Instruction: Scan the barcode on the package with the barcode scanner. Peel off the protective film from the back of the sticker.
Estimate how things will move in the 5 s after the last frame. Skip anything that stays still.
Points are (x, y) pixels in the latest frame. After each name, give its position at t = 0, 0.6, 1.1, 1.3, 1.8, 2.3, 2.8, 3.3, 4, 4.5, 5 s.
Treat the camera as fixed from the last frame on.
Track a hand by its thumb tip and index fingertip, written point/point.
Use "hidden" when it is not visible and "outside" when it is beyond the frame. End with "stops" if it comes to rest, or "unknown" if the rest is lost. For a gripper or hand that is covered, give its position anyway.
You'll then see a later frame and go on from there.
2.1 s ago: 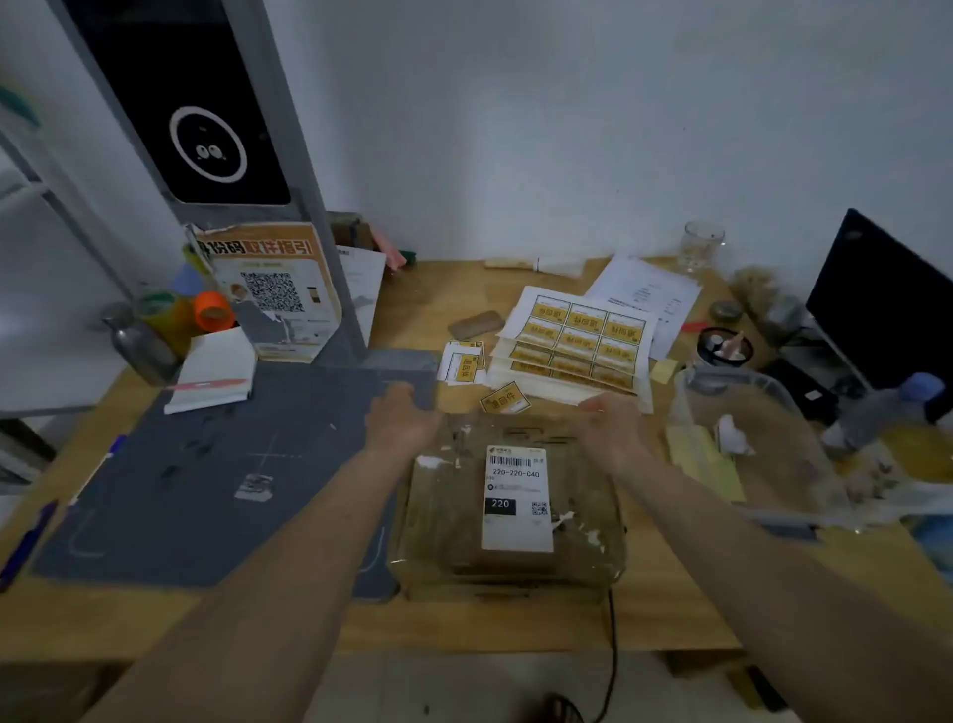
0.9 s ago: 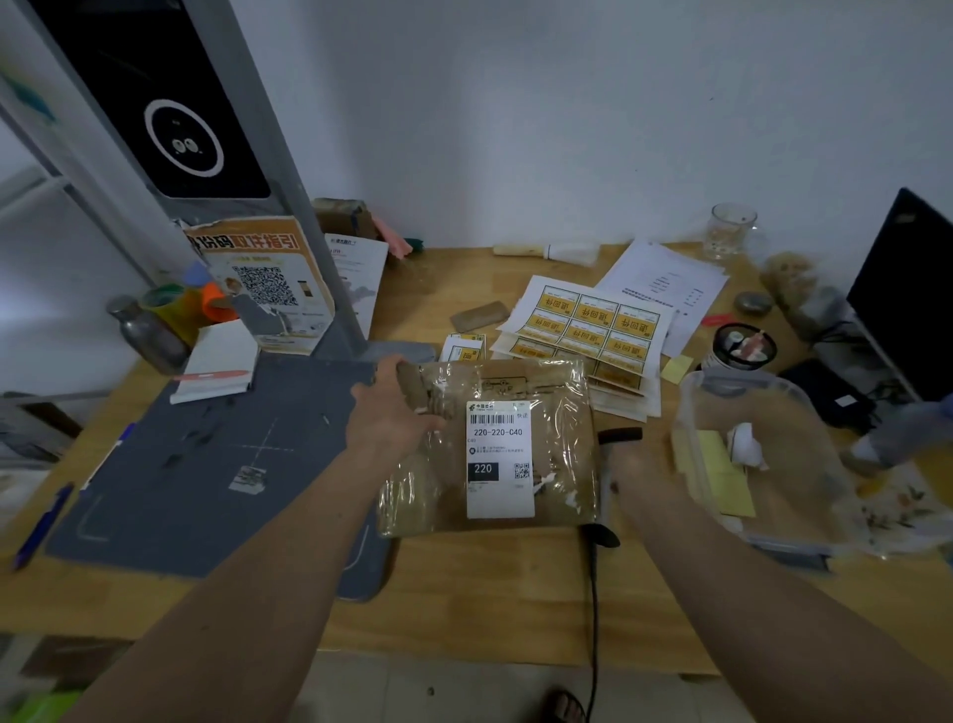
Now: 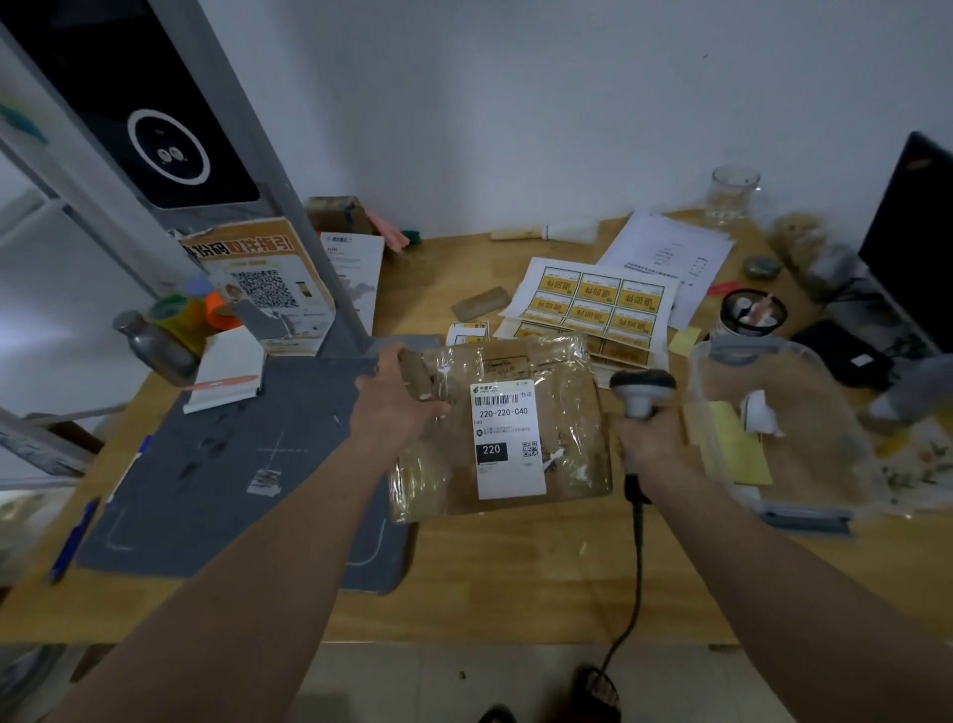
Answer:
taped brown cardboard package: (499, 428) (486, 423) (490, 420) (490, 419) (505, 427) (496, 435) (485, 425) (510, 454) stops
corded handheld barcode scanner: (640, 425) (565, 465) (583, 477) (591, 473) (642, 442) (657, 436) (637, 448) (624, 451) hidden hidden hidden
left hand: (451, 408)/(410, 353) (454, 425)/(409, 358) (454, 422)/(406, 342) (452, 421)/(402, 338) (447, 437)/(413, 367) (559, 430)/(528, 353) (610, 469)/(614, 410) (611, 410)/(618, 398) (430, 377)/(424, 396) (437, 347)/(438, 363) (444, 357)/(445, 367)
right hand: (612, 419)/(623, 419) (529, 437)/(538, 456) (547, 444)/(561, 473) (554, 442)/(570, 470) (613, 423)/(625, 419) (628, 427)/(644, 430) (618, 436)/(612, 444) (620, 429)/(626, 436) (496, 355)/(493, 365) (506, 366)/(502, 356) (517, 384)/(506, 370)

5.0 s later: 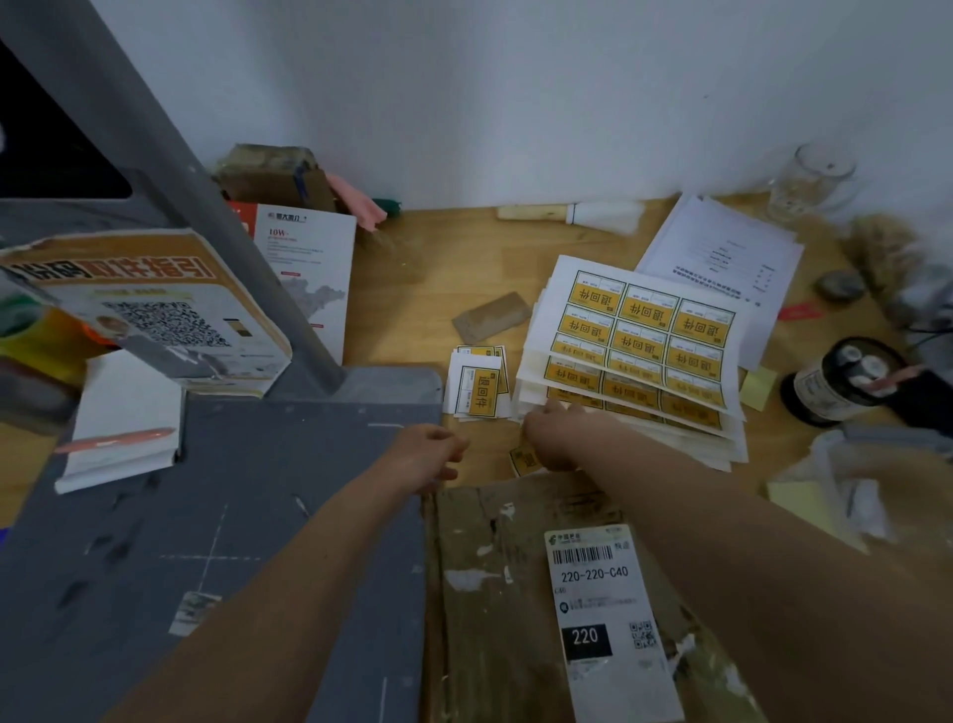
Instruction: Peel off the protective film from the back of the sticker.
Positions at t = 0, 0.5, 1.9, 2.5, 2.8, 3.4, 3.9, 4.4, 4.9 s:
yellow printed return sticker: (529, 459) (511, 407) (716, 589) (650, 654) (670, 680) (655, 641) (667, 649) (668, 613) (695, 612)
left hand: (466, 437)/(463, 441) (505, 425)/(475, 405) (638, 552)/(627, 567) (595, 621)/(600, 606) (617, 615)/(622, 628) (616, 598)/(647, 605) (631, 619)/(652, 628) (633, 619)/(662, 625) (677, 649)/(687, 632)
right hand: (557, 457)/(535, 424) (542, 409)/(525, 410) (775, 625)/(795, 645) (701, 623)/(746, 635) (656, 648)/(729, 685) (624, 638)/(639, 611) (630, 650)/(642, 615) (669, 609)/(658, 662) (676, 625)/(665, 662)

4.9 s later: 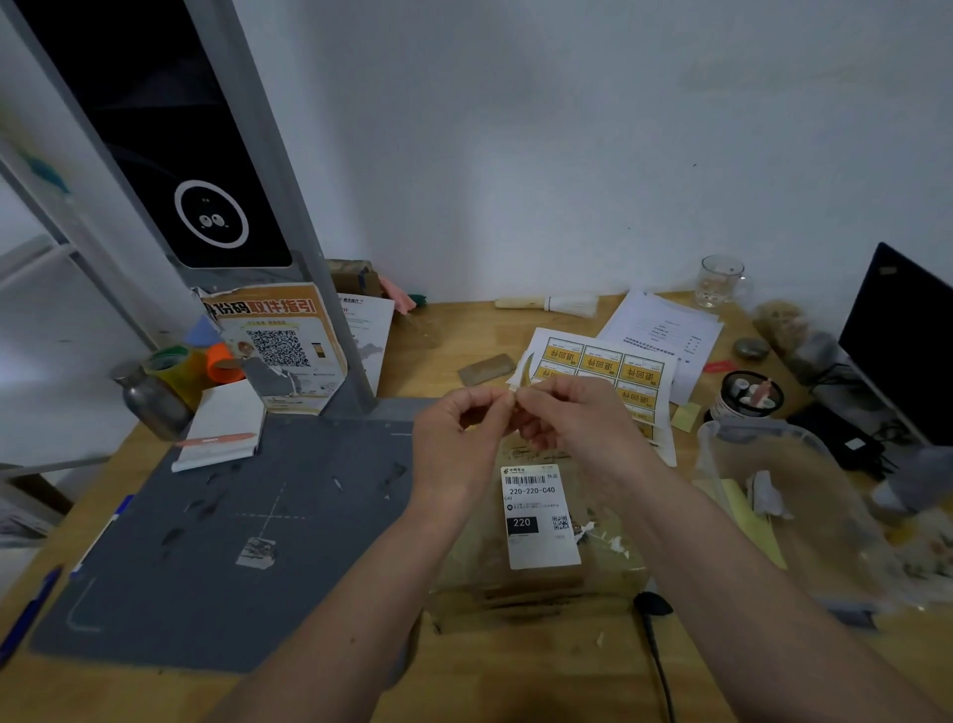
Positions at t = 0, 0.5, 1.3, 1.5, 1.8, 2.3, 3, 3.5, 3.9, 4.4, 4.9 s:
yellow printed return sticker: (523, 388) (518, 401) (519, 420) (519, 423) (513, 424) (514, 416) (518, 425) (505, 423) (510, 424) (510, 421) (514, 414)
pale yellow sticker backing film: hidden hidden hidden hidden hidden hidden (504, 398) (496, 398) (501, 419) (492, 420) (491, 416)
left hand: (512, 396)/(517, 390) (517, 407)/(518, 396) (507, 410)/(509, 410) (505, 408)/(504, 412) (505, 409)/(508, 416) (499, 405)/(510, 412) (510, 418)/(509, 414) (498, 406)/(505, 418) (494, 409)/(504, 416) (487, 409)/(497, 415) (487, 411)/(496, 413)
right hand: (516, 394)/(511, 409) (516, 396)/(509, 411) (513, 402)/(511, 416) (509, 402)/(508, 417) (506, 405)/(504, 419) (505, 409)/(509, 415) (510, 397)/(506, 410) (504, 388)/(499, 419) (504, 409)/(499, 417) (507, 413)/(498, 423) (513, 413)/(509, 414)

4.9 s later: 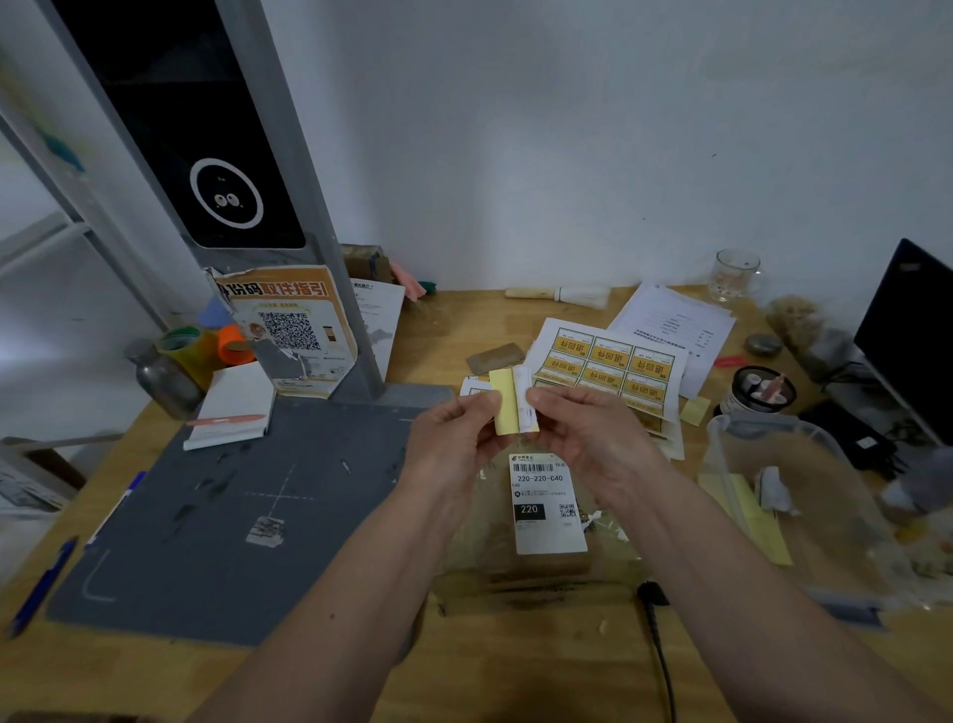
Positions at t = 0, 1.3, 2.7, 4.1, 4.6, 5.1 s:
yellow printed return sticker: (526, 400) (532, 397) (545, 392) (549, 388) (556, 382) (560, 375)
left hand: (499, 396)/(508, 398) (492, 391)/(500, 395) (484, 396)/(492, 402) stops
right hand: (525, 399)/(521, 400) (532, 394)/(532, 382) (553, 392)/(554, 384) (567, 391)/(556, 382) (573, 390)/(560, 373) (579, 382)/(566, 363)

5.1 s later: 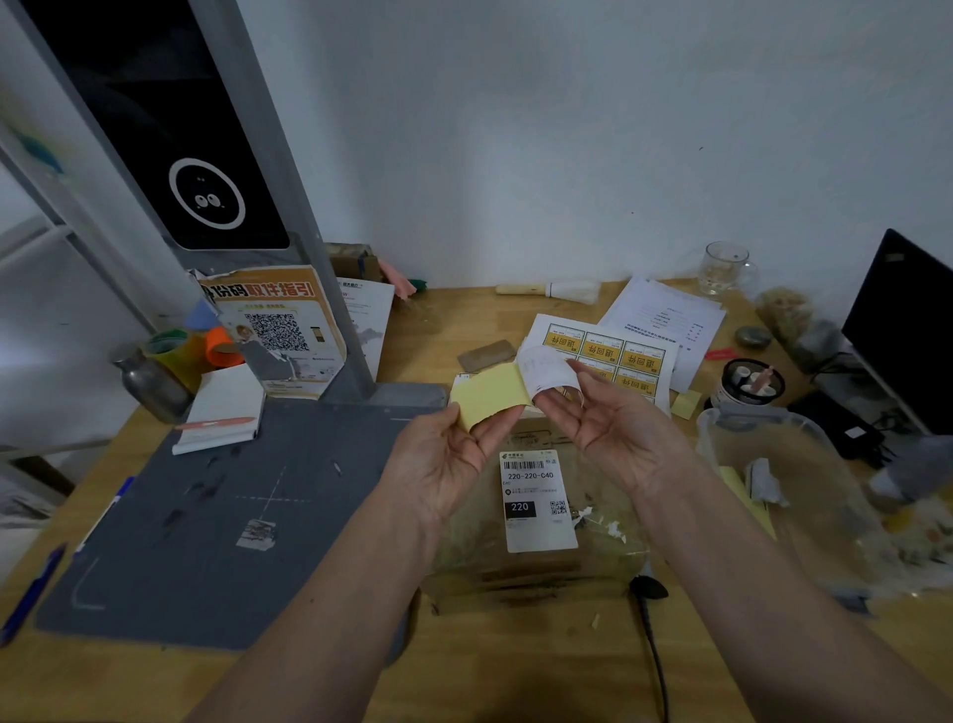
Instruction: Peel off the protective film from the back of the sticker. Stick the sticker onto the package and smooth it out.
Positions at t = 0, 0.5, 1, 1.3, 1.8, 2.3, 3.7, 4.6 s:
yellow printed return sticker: (546, 373) (561, 367) (647, 360) (714, 371) (896, 443) (849, 446) (440, 422) (450, 438)
pale yellow sticker backing film: (488, 394) (487, 392) (515, 384) (614, 397) (827, 497) (803, 491) hidden hidden
left hand: (465, 397)/(489, 391) (457, 401)/(476, 393) (489, 395)/(503, 391) (583, 408)/(581, 410) (791, 478)/(791, 484) (760, 454)/(762, 442) (433, 419)/(434, 439) (424, 435)/(421, 450)
right hand: (566, 380)/(553, 361) (586, 368)/(579, 353) (669, 370)/(669, 353) (737, 381)/(730, 365) (930, 452)/(895, 439) (878, 450)/(873, 450) (447, 427)/(490, 410) (472, 434)/(476, 446)

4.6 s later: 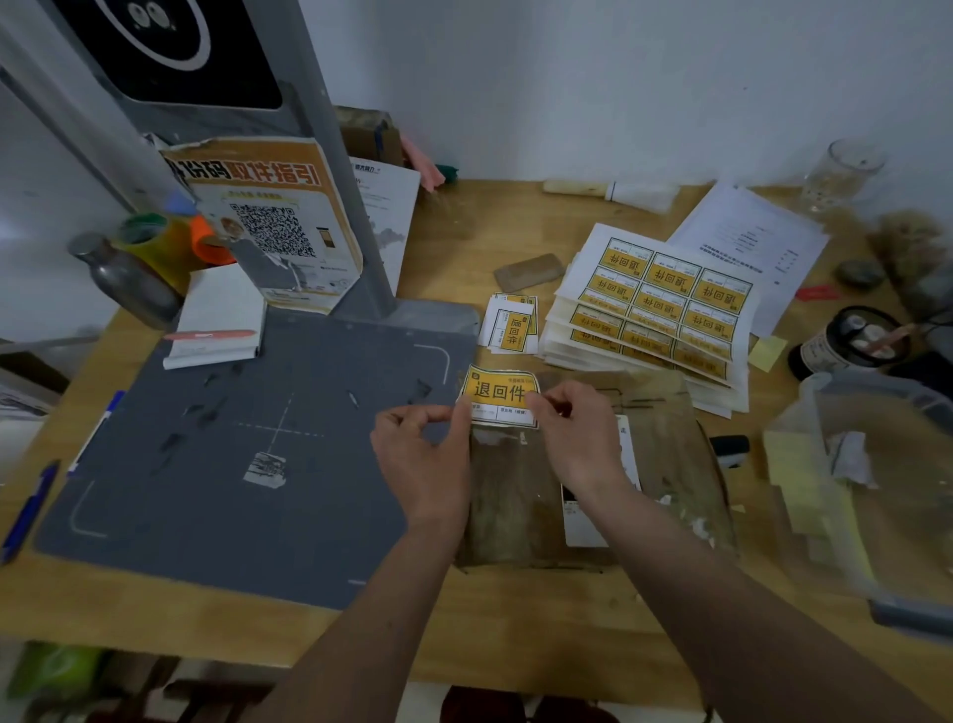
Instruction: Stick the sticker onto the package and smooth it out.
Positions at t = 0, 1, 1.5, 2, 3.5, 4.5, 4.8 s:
yellow printed return sticker: (500, 398) (502, 414) stops
left hand: (469, 393)/(464, 412) (472, 422)/(467, 440) (506, 413)/(445, 396) (495, 412)/(440, 382) (553, 487)/(525, 408) (530, 451)/(480, 387) (479, 422)/(466, 426)
right hand: (527, 393)/(531, 409) (531, 404)/(542, 418) (511, 409)/(545, 402) (497, 441)/(489, 414) (532, 423)/(523, 409) (559, 445)/(554, 437) (648, 418)/(675, 398)

